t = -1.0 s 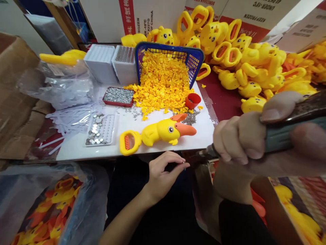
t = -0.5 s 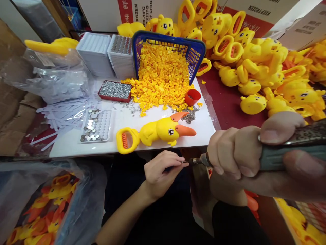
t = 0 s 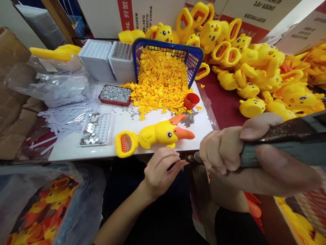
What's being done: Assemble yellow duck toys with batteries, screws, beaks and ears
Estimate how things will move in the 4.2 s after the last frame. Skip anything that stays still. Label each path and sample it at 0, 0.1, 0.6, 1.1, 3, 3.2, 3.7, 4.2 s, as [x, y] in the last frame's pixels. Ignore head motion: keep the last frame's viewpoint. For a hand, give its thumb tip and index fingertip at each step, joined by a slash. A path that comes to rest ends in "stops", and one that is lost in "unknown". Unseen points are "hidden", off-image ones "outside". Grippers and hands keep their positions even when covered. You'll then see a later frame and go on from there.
gray-green electric screwdriver: [265, 148] [267, 135] [247, 81] [225, 80] [269, 136] [273, 143] [265, 140] [258, 95]
left hand: [184, 159]/[181, 156] [185, 150]/[176, 134] [179, 140]/[169, 121] [182, 141]/[169, 122] [166, 156]/[171, 153] [170, 158]/[175, 155] [173, 155]/[174, 153] [182, 144]/[167, 118]
right hand: [277, 141]/[254, 145] [253, 128]/[246, 132] [201, 86]/[204, 91] [185, 102]/[190, 100] unknown

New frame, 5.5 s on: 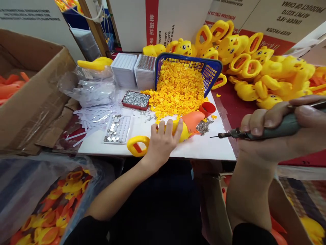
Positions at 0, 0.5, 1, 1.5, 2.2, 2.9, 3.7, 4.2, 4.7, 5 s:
yellow duck toy with orange beak: [167, 133] [172, 143] [172, 135] [172, 135] [172, 135] [172, 135] [172, 138] stops
gray-green electric screwdriver: [283, 127] [289, 135] [297, 140] [312, 140] hidden outside [283, 109] [277, 112] [276, 113] [274, 114]
left hand: [171, 133]/[181, 120] [178, 154]/[186, 151] [161, 135]/[164, 131] [145, 119]/[147, 123] [192, 159]/[194, 160] [194, 162]/[199, 163] [187, 129]/[191, 129] [189, 131]/[191, 131] stops
right hand: [294, 113]/[294, 111] [302, 129]/[307, 115] [303, 132]/[307, 116] [311, 132]/[319, 118] unknown

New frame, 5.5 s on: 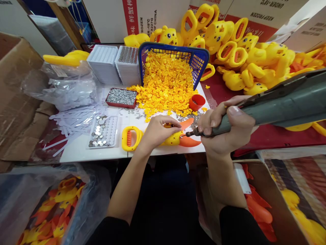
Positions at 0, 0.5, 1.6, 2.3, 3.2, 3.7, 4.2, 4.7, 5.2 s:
gray-green electric screwdriver: [265, 107] [290, 110] hidden hidden hidden hidden [264, 95] [263, 97] [266, 101]
left hand: [180, 129]/[183, 130] [181, 133]/[182, 129] [185, 134]/[181, 130] [185, 147]/[186, 131] [186, 146]/[186, 139] [184, 147]/[185, 132] stops
right hand: [227, 108]/[229, 107] [240, 104]/[240, 106] [243, 81]/[230, 95] [227, 110]/[232, 112] [198, 116]/[205, 116] [233, 93]/[234, 97] [226, 94]/[227, 97] [227, 94]/[228, 97] [236, 91]/[234, 100]

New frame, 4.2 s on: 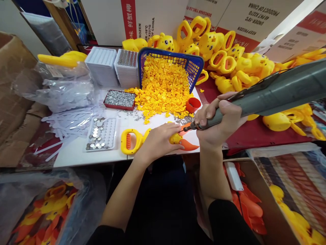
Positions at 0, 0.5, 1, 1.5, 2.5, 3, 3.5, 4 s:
yellow duck toy with orange beak: [160, 140] [160, 140] [161, 140] [160, 140] [159, 140] [161, 140] [158, 144] [142, 181]
gray-green electric screwdriver: [257, 99] [256, 101] [259, 104] [261, 104] [233, 103] hidden [290, 105] [318, 123]
left hand: [183, 147]/[183, 131] [182, 146]/[183, 130] [183, 146]/[183, 131] [183, 146]/[183, 131] [181, 145]/[183, 124] [181, 147]/[182, 125] [173, 150]/[179, 133] [118, 157]/[148, 145]
right hand: [223, 97]/[224, 100] [224, 97]/[225, 100] [232, 95]/[230, 102] [221, 103]/[223, 105] [200, 93]/[204, 102] [196, 105]/[201, 104] [264, 102]/[283, 96] [209, 130]/[198, 129]

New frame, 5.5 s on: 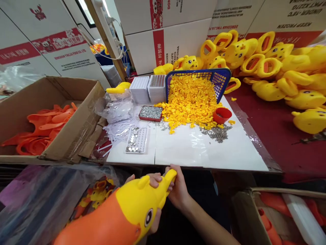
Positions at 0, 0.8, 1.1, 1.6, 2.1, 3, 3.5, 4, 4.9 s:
yellow duck toy with orange beak: [140, 201] [60, 217] [65, 211] [107, 195] [130, 182] [166, 163] [170, 163] [169, 163] [172, 165]
white plastic strip with round end: hidden hidden hidden hidden hidden [185, 142] [189, 147] [179, 152] [162, 168]
right hand: [170, 163]/[172, 179] [131, 167]/[131, 182] [142, 139]/[137, 140] [148, 123]/[147, 126] [148, 121]/[146, 125] [174, 146]/[173, 149] [176, 151]/[173, 152] [174, 152]/[171, 154] [174, 155]/[172, 158]

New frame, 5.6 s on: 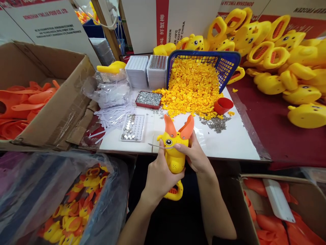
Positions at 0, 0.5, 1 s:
white plastic strip with round end: [161, 147] [166, 151] [169, 155]
left hand: [181, 168]/[161, 139] [180, 173]/[169, 147] [181, 172]/[155, 143]
right hand: [174, 144]/[179, 127] [180, 145]/[179, 123] [176, 140]/[180, 126]

